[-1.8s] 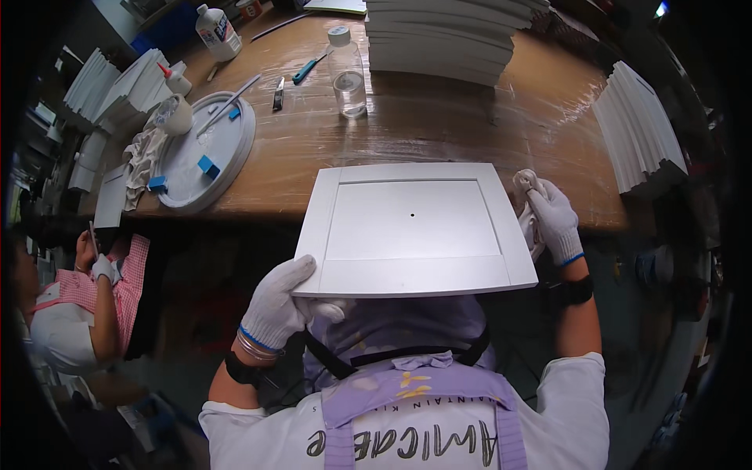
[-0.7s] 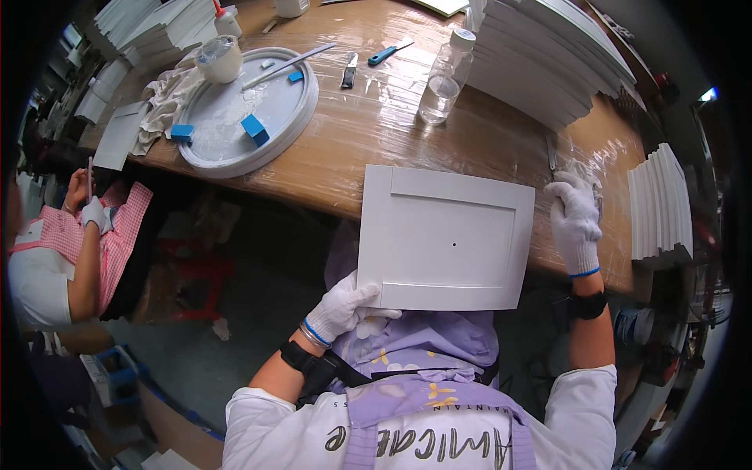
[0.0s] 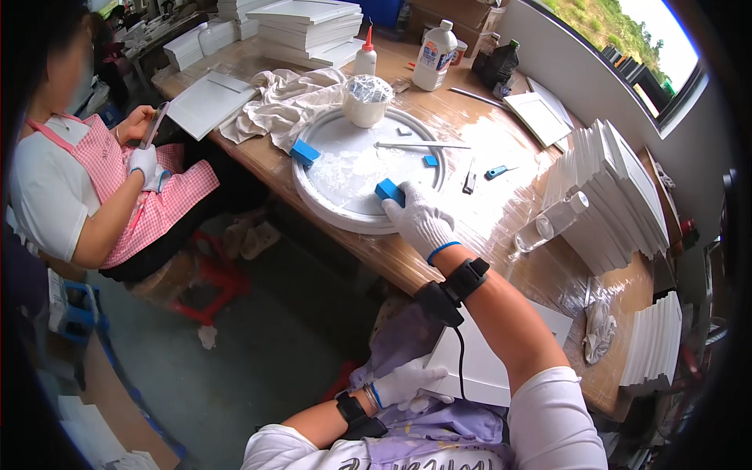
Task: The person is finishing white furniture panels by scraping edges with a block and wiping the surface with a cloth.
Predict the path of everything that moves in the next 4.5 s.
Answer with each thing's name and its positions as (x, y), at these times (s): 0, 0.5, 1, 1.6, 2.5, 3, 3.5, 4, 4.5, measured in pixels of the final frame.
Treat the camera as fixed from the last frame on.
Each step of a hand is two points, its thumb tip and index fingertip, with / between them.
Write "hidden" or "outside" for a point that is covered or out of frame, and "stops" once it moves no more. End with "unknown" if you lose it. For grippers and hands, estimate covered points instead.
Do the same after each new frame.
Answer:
white framed furniture panel: (484, 358) (491, 347) (495, 348) (493, 350) (493, 349) (493, 350) (493, 349) (493, 348) (498, 343)
long blue block: (390, 193) (471, 245) (521, 267) (507, 270) (502, 271) (501, 271) (501, 272) (512, 267) (563, 326)
left hand: (445, 372)/(448, 372) (443, 373)/(454, 361) (439, 372)/(449, 365) (437, 377)/(445, 368) (439, 376)/(447, 367) (437, 377)/(445, 369) (438, 375)/(447, 368) (441, 371)/(449, 368) (416, 345)/(451, 364)
right hand: (386, 206)/(403, 192) (477, 257)/(463, 233) (529, 263)/(523, 245) (512, 282)/(511, 251) (509, 284)/(502, 256) (507, 284)/(500, 256) (508, 285)/(501, 257) (515, 279)/(515, 251) (573, 327)/(573, 306)

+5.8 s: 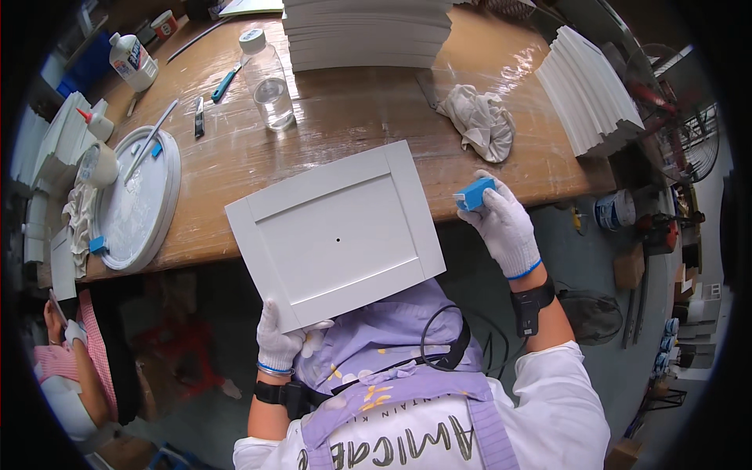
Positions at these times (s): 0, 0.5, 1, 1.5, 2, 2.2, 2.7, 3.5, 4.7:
white framed furniture panel: (337, 237) (336, 242) (337, 242) (338, 242) (343, 240) (340, 239) (347, 261) (344, 244) (348, 243)
long blue block: (475, 194) (421, 124) (416, 125) (420, 127) (444, 155) (439, 160) (524, 200) (505, 193) (140, 216)
left hand: (262, 299)/(297, 280) (264, 305)/(298, 286) (265, 304)/(293, 284) (267, 305)/(301, 285) (271, 303)/(304, 284) (284, 306)/(304, 282) (258, 268)/(243, 242) (275, 295)/(294, 277) (289, 277)/(310, 263)
right hand: (487, 192)/(476, 176) (425, 128)/(420, 95) (423, 133)/(405, 101) (424, 135)/(410, 108) (459, 142)/(441, 146) (456, 142)/(430, 156) (537, 184)/(492, 194) (518, 180)/(486, 182) (166, 245)/(142, 211)

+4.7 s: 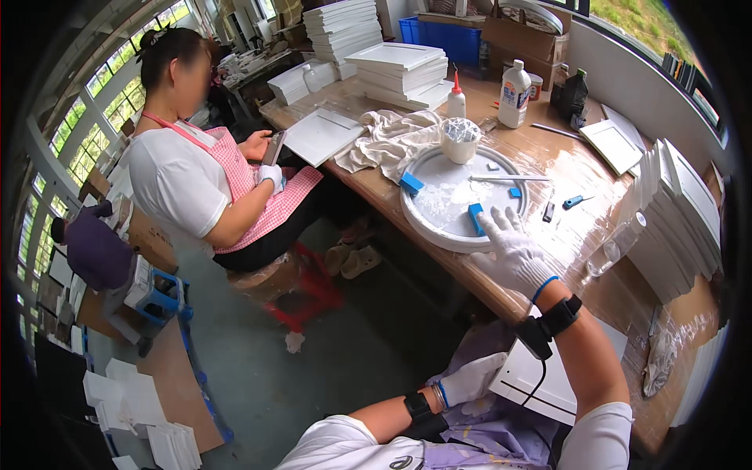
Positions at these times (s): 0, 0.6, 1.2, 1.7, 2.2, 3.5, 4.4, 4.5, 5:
white framed furniture panel: (555, 370) (565, 351) (564, 353) (561, 350) (573, 352) (588, 354) stops
thin metal scraper blade: (653, 316) (653, 316) hidden hidden (627, 368) (552, 391) (544, 392) (549, 392) (574, 388)
left hand: (502, 355)/(519, 359) (513, 340)/(520, 339) (521, 329)/(518, 337) (513, 323)/(514, 330) (525, 335)/(526, 337) (543, 352)/(547, 354) (544, 354)/(550, 362) (539, 349)/(548, 355) (536, 350)/(555, 359)
right hand: (480, 257)/(484, 217) (669, 378)/(663, 369) (651, 314)/(653, 313) (638, 312)/(637, 308) (628, 380)/(632, 374) (551, 414)/(562, 390) (541, 415)/(552, 392) (533, 424)/(536, 401) (572, 407)/(581, 385)

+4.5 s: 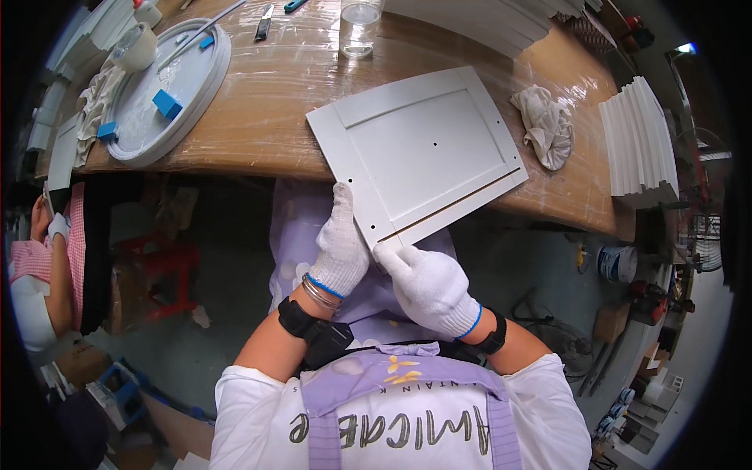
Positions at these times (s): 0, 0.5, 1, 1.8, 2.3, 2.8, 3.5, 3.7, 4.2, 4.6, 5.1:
white framed furniture panel: (424, 154) (427, 153) (411, 158) (364, 180) stops
thin metal scraper blade: (397, 223) (430, 206) (536, 163) (456, 168) (457, 158) (441, 239) (459, 235) (455, 241) (439, 263) (438, 268) hidden
left hand: (340, 182)/(370, 179) (330, 189)/(375, 182) (323, 193)/(343, 188) (293, 143)/(294, 108) (292, 139)/(297, 105) (293, 136)/(297, 104) stops
right hand: (401, 273)/(382, 245) (438, 232)/(433, 200) (530, 177)/(532, 163) (475, 189)/(457, 174) (472, 191)/(453, 170) (466, 252)/(443, 234) (470, 271)/(451, 257) (467, 284)/(446, 271) (458, 279)/(437, 264) (458, 284)/(435, 267) (460, 288)/(438, 270)

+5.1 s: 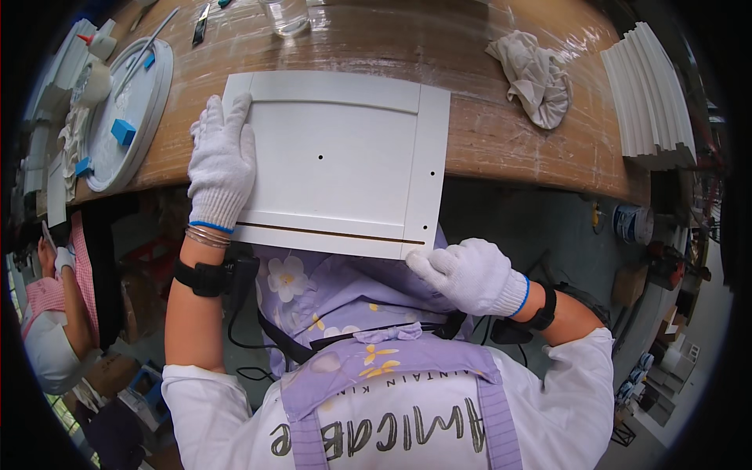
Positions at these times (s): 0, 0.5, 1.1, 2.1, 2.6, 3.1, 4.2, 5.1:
thin metal scraper blade: hidden hidden hidden (424, 94) (425, 106) (426, 103) (443, 51) (415, 80)
right hand: (442, 273)/(413, 256) (442, 276)/(415, 259) (436, 267)/(410, 255) (459, 117)/(438, 93) (461, 128)/(441, 104) (462, 133)/(439, 109) (453, 68)/(446, 67) (423, 79)/(406, 80)

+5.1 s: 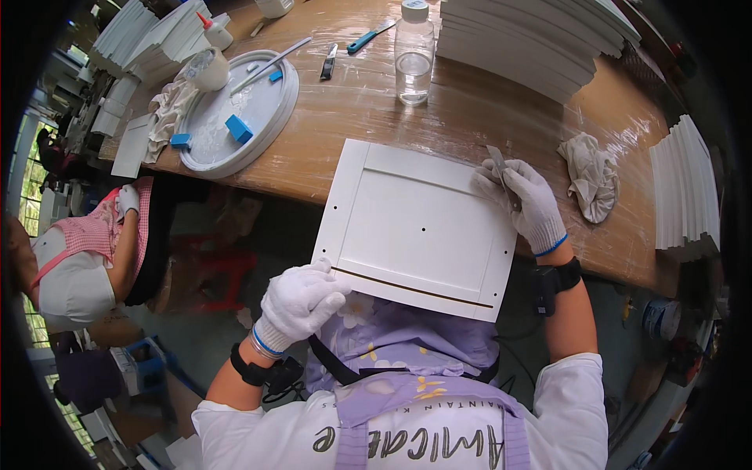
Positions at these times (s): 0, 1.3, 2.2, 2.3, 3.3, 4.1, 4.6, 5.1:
white framed furniture panel: (418, 231) (409, 231) (424, 231) (425, 230) (446, 209) (471, 229) (477, 230) (467, 226)
thin metal scraper blade: (499, 168) (361, 174) (397, 136) (416, 129) (506, 219) (506, 211) (504, 215) (498, 224)
left hand: (339, 295)/(342, 273) (351, 281)/(375, 268) (355, 289)/(379, 275) (354, 289)/(377, 273) (384, 315)/(398, 298) (410, 336)/(426, 296) (411, 332)/(430, 300) (401, 328)/(416, 298)
right hand: (506, 169)/(492, 167) (371, 200)/(367, 193) (400, 164)/(399, 158) (419, 155)/(419, 152) (522, 243)/(520, 226) (519, 247)/(513, 228) stops

